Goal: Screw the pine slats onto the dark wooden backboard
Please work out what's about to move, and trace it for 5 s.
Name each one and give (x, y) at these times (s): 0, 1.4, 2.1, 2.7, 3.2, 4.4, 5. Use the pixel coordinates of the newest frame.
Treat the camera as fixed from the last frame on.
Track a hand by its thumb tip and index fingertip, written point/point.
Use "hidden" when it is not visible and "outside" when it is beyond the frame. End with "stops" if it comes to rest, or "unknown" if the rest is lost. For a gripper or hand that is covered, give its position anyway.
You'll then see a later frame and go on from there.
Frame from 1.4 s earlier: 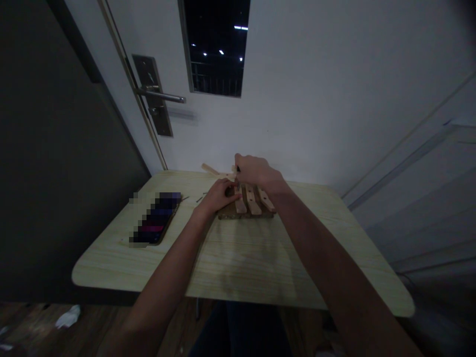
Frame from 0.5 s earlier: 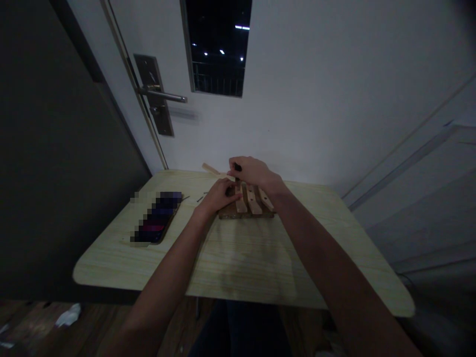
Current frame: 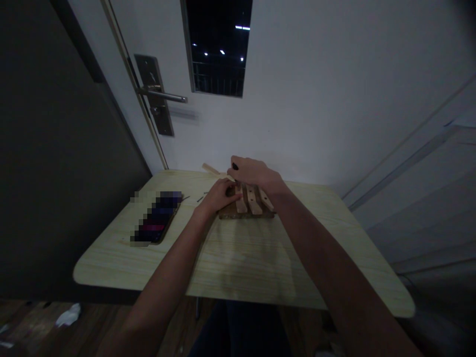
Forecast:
right hand: (231, 171)/(233, 171) (238, 175)/(240, 171) (239, 174)/(242, 170) (238, 173)/(242, 169) (231, 168)/(240, 168) (238, 169)/(230, 165) (237, 168)/(235, 165)

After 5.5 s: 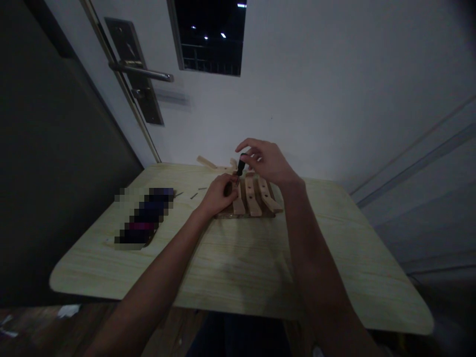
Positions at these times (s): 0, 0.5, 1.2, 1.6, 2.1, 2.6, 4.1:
right hand: (241, 159)/(236, 156) (242, 160)/(235, 155) (231, 164)/(228, 164) (233, 163)/(225, 155) (237, 161)/(230, 157) stops

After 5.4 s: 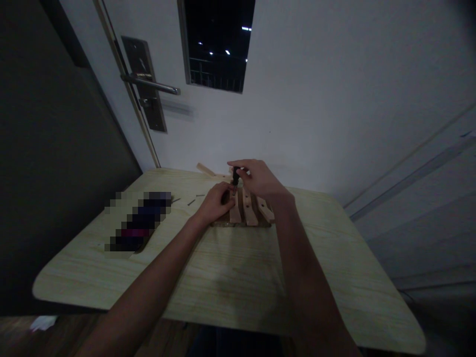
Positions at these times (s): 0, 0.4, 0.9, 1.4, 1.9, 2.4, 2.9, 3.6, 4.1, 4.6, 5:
right hand: (239, 172)/(226, 165) (236, 171)/(234, 168) (237, 170)/(226, 170) (232, 173)/(228, 169) (228, 172)/(233, 170) (234, 172)/(228, 169) (229, 173)/(237, 172) (226, 172)/(235, 172) (236, 172)/(229, 168) (227, 171)/(241, 172) (225, 172)/(236, 170)

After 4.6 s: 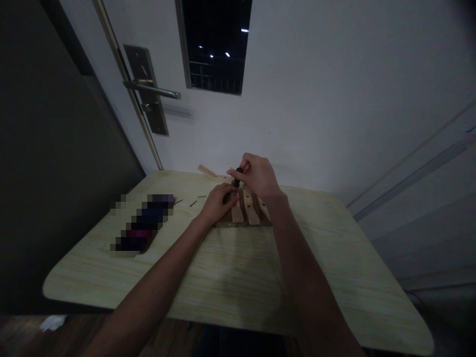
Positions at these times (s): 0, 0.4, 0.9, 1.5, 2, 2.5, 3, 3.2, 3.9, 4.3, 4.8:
right hand: (228, 172)/(242, 172) (226, 173)/(236, 171) (236, 174)/(232, 170) (232, 175)/(235, 172) (232, 174)/(242, 176) (237, 175)/(235, 171) (231, 173)/(241, 173) (229, 177)/(230, 171) (233, 175)/(234, 172) (229, 173)/(246, 176) (240, 174)/(232, 170)

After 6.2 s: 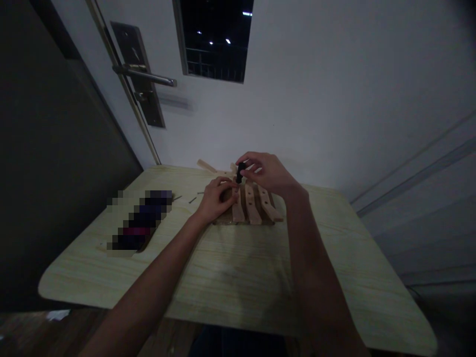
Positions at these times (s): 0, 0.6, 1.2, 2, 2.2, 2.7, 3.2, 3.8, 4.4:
right hand: (243, 173)/(236, 167) (236, 168)/(231, 168) (237, 164)/(244, 167) (239, 165)/(242, 168) (238, 167)/(239, 170) (238, 171)/(237, 169) (240, 171)/(232, 163) stops

